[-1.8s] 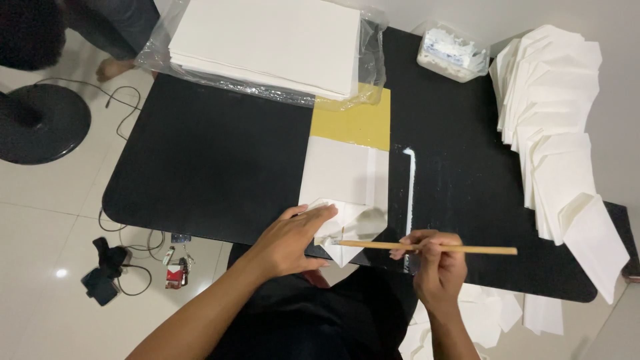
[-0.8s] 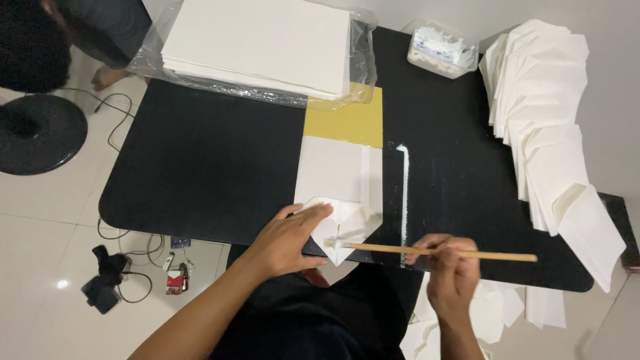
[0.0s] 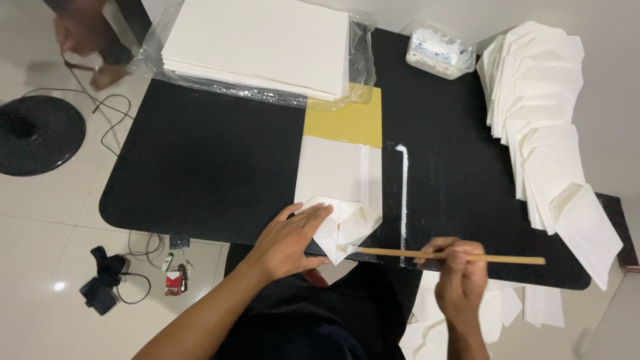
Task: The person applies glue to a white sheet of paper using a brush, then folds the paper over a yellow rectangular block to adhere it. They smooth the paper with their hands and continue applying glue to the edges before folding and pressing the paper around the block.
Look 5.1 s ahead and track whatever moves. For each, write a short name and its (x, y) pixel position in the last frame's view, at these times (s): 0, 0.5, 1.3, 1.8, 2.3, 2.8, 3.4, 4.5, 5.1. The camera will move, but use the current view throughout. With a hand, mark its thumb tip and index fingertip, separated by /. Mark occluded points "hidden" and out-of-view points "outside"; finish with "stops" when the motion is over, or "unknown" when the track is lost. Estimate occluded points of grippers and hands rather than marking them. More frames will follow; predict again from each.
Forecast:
wooden glue brush: (443, 255) (450, 261) (515, 202) (505, 73) (488, 75) stops
white folded paper bag: (339, 194) (339, 194) (337, 205) (337, 199) (338, 197) (317, 215) (279, 238) (280, 247) (266, 258)
yellow rectangular block: (342, 134) (342, 134) (342, 134) (342, 134) (342, 134) (335, 158) (324, 192) (325, 224) (316, 227)
left hand: (327, 264)/(331, 210) (328, 263)/(333, 209) (329, 263)/(337, 220) (335, 245)/(331, 203) (335, 232)/(335, 216) (293, 260)/(302, 254) (268, 278)/(251, 254) (257, 252)/(262, 271) (263, 249)/(257, 266)
right hand: (454, 252)/(446, 254) (461, 256)/(452, 258) (522, 206)/(534, 205) (506, 68)/(512, 74) (463, 92)/(481, 95) (374, 147)/(384, 126) (345, 157)/(367, 148) (325, 241)/(315, 206) (302, 242)/(330, 191)

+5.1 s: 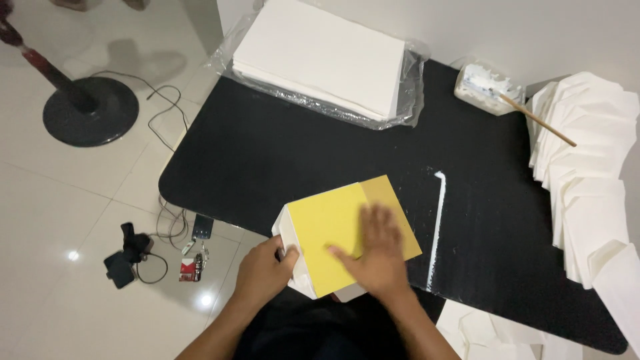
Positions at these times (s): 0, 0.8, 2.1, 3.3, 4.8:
white folded paper bag: (296, 258) (309, 255) (406, 241) (615, 295) (591, 220)
yellow rectangular block: (345, 238) (360, 245) (365, 190) stops
left hand: (294, 249)/(285, 265) (308, 270)/(292, 286) (345, 263)/(348, 250) (595, 265)/(597, 252) (567, 197)/(548, 190)
right hand: (332, 250)/(366, 205) (441, 193)/(457, 196) (431, 270)/(434, 261) outside (622, 225)/(637, 229)

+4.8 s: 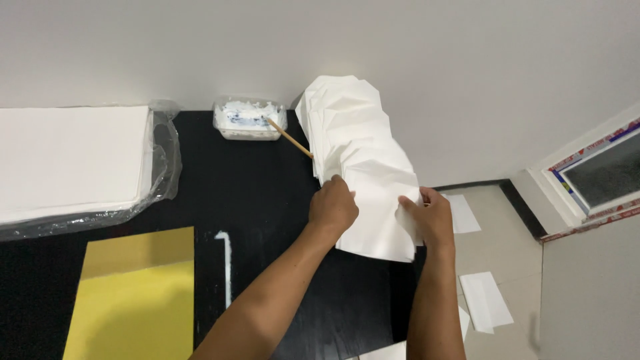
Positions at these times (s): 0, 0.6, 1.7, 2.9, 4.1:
white folded paper bag: (380, 203) (373, 200) (367, 145) (356, 157) (351, 143)
stack of white paper bags: (358, 160) (355, 159) (353, 136) (348, 150) (343, 132)
left hand: (349, 193)/(338, 190) (344, 180)/(327, 175) (347, 139)/(326, 129) (345, 139)/(303, 139) (340, 119)/(302, 123)
right hand: (401, 197)/(419, 192) (388, 184)/(403, 188) (388, 126)/(398, 124) (366, 125)/(375, 137) (364, 127)/(379, 137)

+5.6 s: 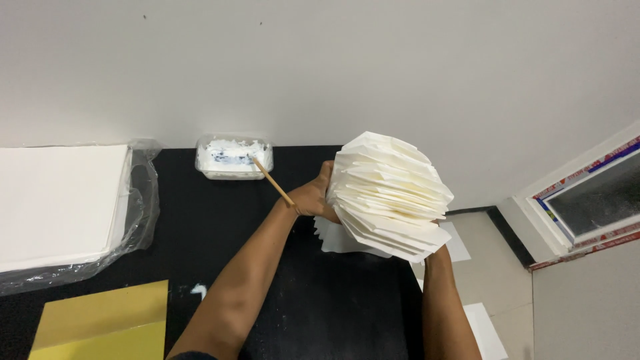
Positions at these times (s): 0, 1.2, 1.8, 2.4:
stack of white paper bags: (385, 203) (341, 175) (337, 183) (344, 196)
left hand: (350, 226)/(341, 162) (326, 183)/(286, 172) (342, 229)/(303, 209) outside
right hand: (372, 174)/(393, 164) (362, 180)/(384, 168) (375, 188)/(405, 192) (360, 267)/(397, 253)

